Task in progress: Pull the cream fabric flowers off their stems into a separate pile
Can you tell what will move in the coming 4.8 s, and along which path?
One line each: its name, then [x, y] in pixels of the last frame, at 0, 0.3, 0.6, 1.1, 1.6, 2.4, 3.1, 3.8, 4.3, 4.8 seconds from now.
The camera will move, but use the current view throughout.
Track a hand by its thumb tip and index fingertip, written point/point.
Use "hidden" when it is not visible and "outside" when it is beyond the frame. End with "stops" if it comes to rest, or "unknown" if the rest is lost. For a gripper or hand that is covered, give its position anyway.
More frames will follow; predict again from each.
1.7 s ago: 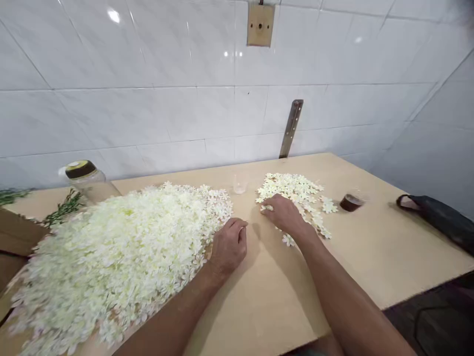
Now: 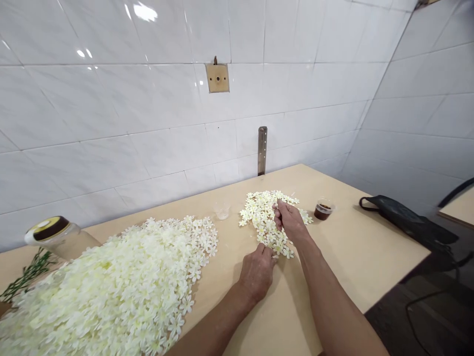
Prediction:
small cream fabric flower: hidden [268, 247] [250, 235] [245, 232] [241, 226] [241, 226] [242, 227] [239, 228] [239, 226] [244, 228]
left hand: [273, 258]/[274, 259] [267, 248]/[268, 251] [253, 232]/[253, 233] [245, 226]/[249, 233] [244, 225]/[247, 229] [240, 225]/[248, 226] [244, 227]/[244, 229] [235, 221]/[242, 235] [238, 223]/[245, 227] [242, 224]/[248, 229]
right hand: [278, 200]/[274, 209] [274, 205]/[271, 203] [277, 202]/[275, 200] [274, 201]/[273, 213] [262, 209]/[260, 209] [260, 212]/[260, 214] [259, 213]/[257, 208] [262, 208]/[259, 212] [261, 213]/[257, 207] [259, 217]/[260, 215]

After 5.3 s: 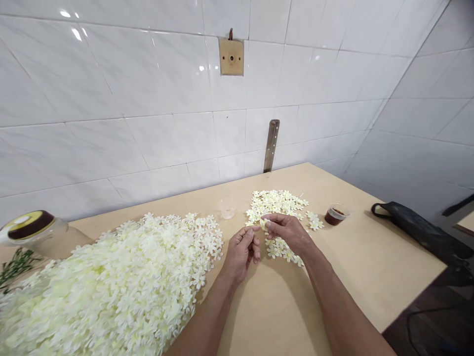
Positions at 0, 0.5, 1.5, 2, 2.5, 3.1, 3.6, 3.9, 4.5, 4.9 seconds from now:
small cream fabric flower: [256, 228] [255, 232] hidden hidden hidden [252, 227] [245, 228] stops
left hand: [254, 229]/[259, 230] [251, 226]/[259, 234] [248, 225]/[253, 243] [256, 231]/[260, 230] [243, 222]/[248, 243] [251, 229]/[253, 228] [244, 224]/[250, 226] [249, 227]/[250, 223] [247, 225]/[249, 233] [245, 225]/[247, 223]
right hand: [267, 224]/[262, 220] [273, 215]/[273, 218] [271, 218]/[268, 211] [277, 211]/[274, 222] [279, 212]/[274, 210] [290, 206]/[287, 213] [287, 210]/[276, 208] [292, 208]/[290, 204] [271, 213]/[267, 218] [266, 219]/[265, 219]

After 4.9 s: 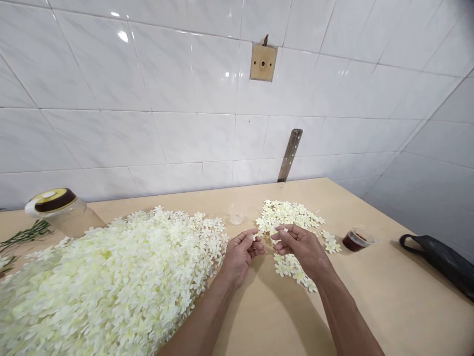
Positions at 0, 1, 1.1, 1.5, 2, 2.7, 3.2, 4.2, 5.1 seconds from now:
small cream fabric flower: [256, 236] [256, 234] [254, 233] [247, 233] [256, 238] [253, 237] [258, 243] [249, 232] [259, 241]
left hand: [256, 234]/[258, 232] [255, 233]/[256, 233] [253, 231]/[255, 238] [248, 227]/[251, 238] [255, 231]/[254, 234] [254, 234]/[252, 231] [254, 231]/[254, 240] [251, 231]/[247, 231] [258, 234]/[255, 246]
right hand: [279, 231]/[277, 231] [282, 229]/[278, 244] [282, 229]/[277, 243] [271, 239]/[265, 243] [266, 254]/[261, 249] [268, 245]/[262, 239] [264, 238]/[267, 260] [266, 267]/[258, 261] [261, 241]/[265, 252]

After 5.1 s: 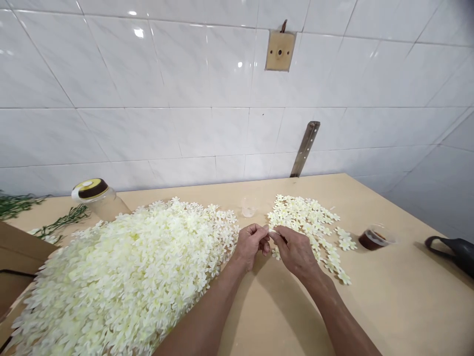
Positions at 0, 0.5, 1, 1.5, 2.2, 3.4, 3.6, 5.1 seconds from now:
right hand: [273, 233]/[276, 244] [275, 230]/[271, 224] [282, 227]/[280, 234] [277, 229]/[270, 232] [273, 235]/[273, 217] [287, 225]/[284, 233] [278, 229]/[276, 229] [274, 238]/[272, 222]

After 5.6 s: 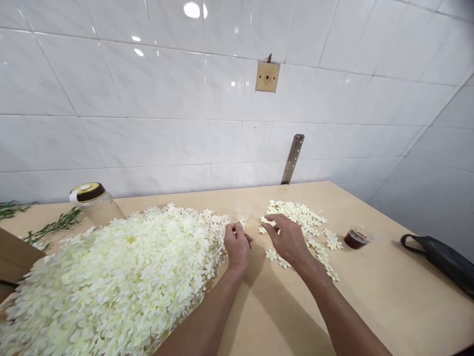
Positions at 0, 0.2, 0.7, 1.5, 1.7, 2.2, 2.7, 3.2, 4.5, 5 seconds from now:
small cream fabric flower: [243, 227] [239, 222] hidden hidden hidden hidden [247, 248] [236, 251] [231, 250] [235, 250]
right hand: [266, 223]/[264, 220] [248, 214]/[246, 211] [242, 219]/[243, 223] [244, 204]/[245, 205] [245, 206]/[245, 207] [256, 224]/[256, 226] [254, 229]/[253, 231] [241, 238]/[238, 245] [236, 252]/[233, 247] [239, 250]/[236, 253]

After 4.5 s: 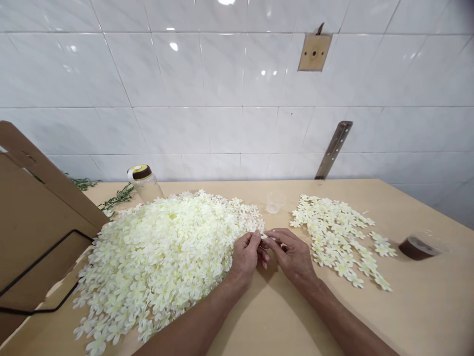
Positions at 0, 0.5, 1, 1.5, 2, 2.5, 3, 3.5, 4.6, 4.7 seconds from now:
small cream fabric flower: [263, 237] [268, 238] [270, 241] [272, 239] [275, 239] [274, 243] [270, 243] [271, 242] stops
left hand: [262, 231]/[264, 244] [269, 235]/[268, 246] [270, 236]/[269, 246] [272, 238]/[272, 247] stops
right hand: [269, 239]/[264, 235] [272, 238]/[268, 241] [274, 234]/[272, 243] [276, 233]/[275, 244] [281, 228]/[280, 242] [276, 215]/[273, 215] [275, 238]/[274, 236] [275, 238]/[273, 241] [278, 233]/[280, 248] [278, 232]/[279, 247]

